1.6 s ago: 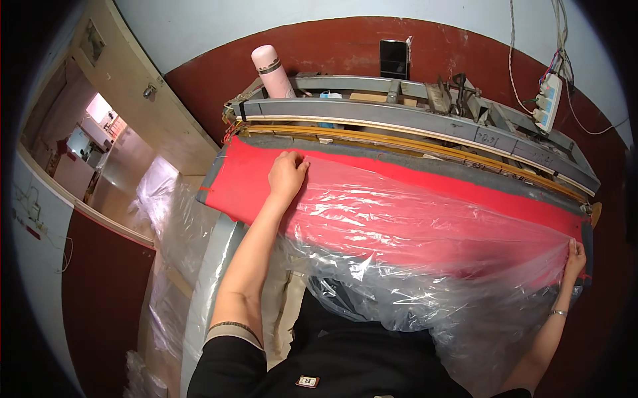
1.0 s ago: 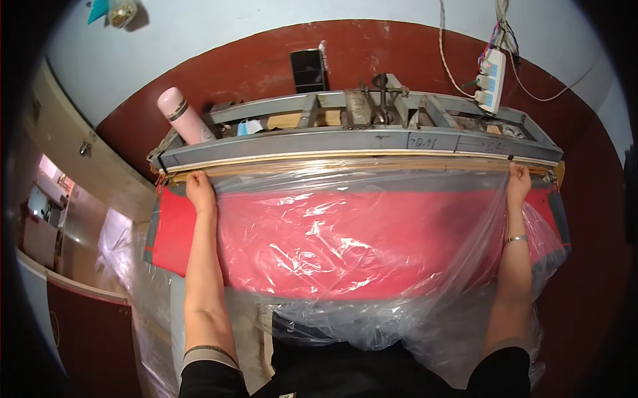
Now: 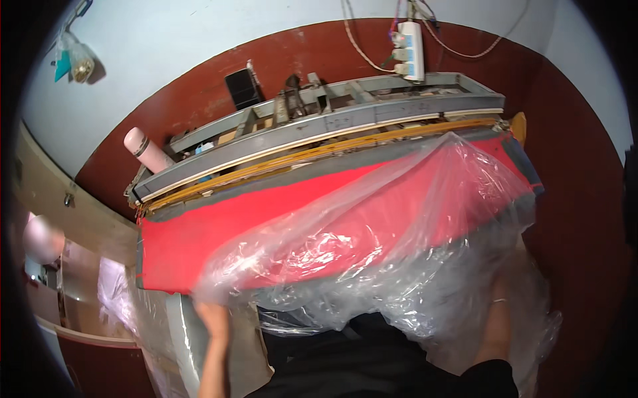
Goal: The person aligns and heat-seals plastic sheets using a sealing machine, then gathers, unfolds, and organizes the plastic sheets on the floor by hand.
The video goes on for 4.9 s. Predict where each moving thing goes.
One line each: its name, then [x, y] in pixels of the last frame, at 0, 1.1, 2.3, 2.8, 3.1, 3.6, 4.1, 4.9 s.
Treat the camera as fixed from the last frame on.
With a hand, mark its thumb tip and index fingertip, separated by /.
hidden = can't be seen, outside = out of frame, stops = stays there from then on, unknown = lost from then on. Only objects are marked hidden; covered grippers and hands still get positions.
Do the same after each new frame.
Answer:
large clear plastic sheet: [399, 269] [503, 365] stops
left hand: [217, 291]/[212, 281] [189, 255]/[190, 251] [216, 318]/[219, 314] unknown
right hand: [517, 271]/[519, 270] [592, 246]/[602, 247] [144, 275]/[143, 274] outside unknown

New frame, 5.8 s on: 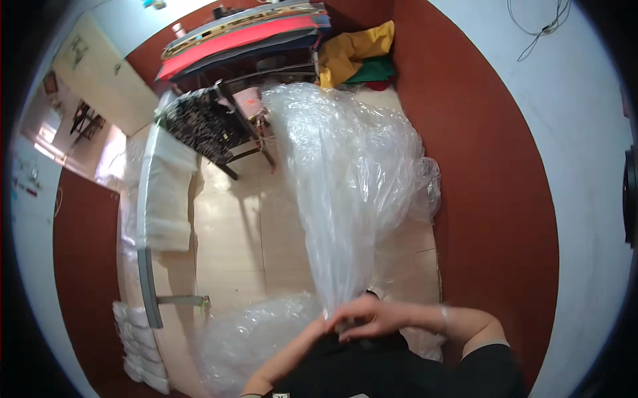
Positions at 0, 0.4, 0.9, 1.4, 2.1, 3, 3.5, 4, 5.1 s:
large clear plastic sheet: [334, 199] [395, 162] [397, 204] [397, 239] [325, 379] outside outside outside outside
left hand: [354, 306]/[351, 293] [383, 356]/[386, 351] [438, 274]/[428, 252] [223, 383]/[214, 377] outside unknown
right hand: [346, 335]/[336, 328] [588, 169]/[569, 157] unknown

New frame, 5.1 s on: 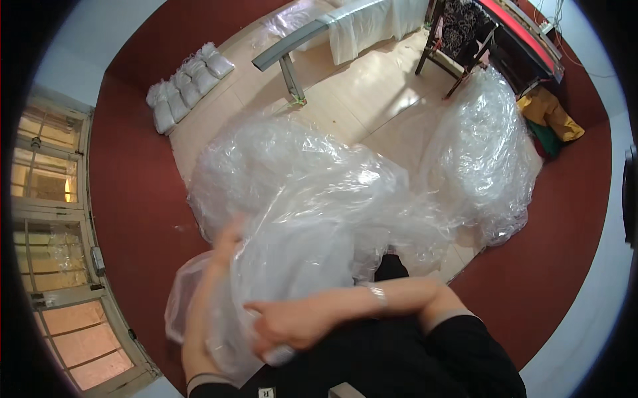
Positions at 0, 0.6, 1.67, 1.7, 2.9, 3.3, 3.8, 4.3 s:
large clear plastic sheet: [304, 239] [419, 257] [364, 164] [362, 164] [346, 236] [331, 241] [214, 159] [269, 190]
left hand: [248, 233]/[245, 217] [327, 173]/[333, 163] [155, 231]/[157, 226] [154, 251]/[156, 245] [217, 131]/[221, 117] [310, 315]/[309, 310] [98, 215]/[101, 207] [287, 238]/[283, 234]

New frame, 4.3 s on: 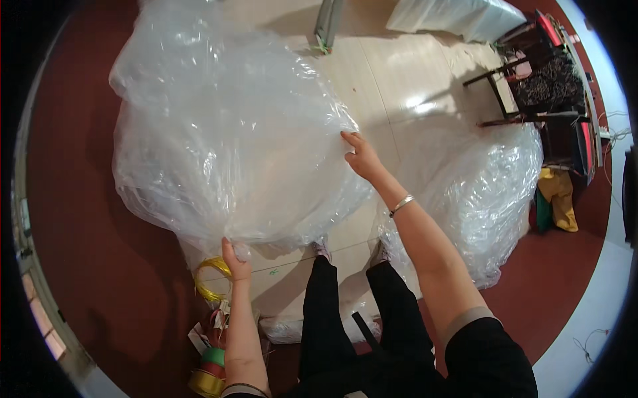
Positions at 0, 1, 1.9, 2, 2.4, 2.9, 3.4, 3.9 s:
large clear plastic sheet: [229, 139] [260, 146] stops
large clear plastic sheet: [469, 199] [469, 199] [553, 282] [544, 280] [521, 277] [584, 283] hidden hidden
left hand: [238, 244]/[233, 237] [378, 276]/[376, 274] [436, 259]/[406, 251] [432, 265]/[403, 251] [443, 248]/[429, 227] [518, 272]/[514, 273] [551, 283]/[554, 278] [544, 196]/[541, 192]
right hand: [348, 153]/[340, 134] [420, 208]/[420, 207] [557, 381]/[561, 376] [555, 394]/[559, 387] unknown

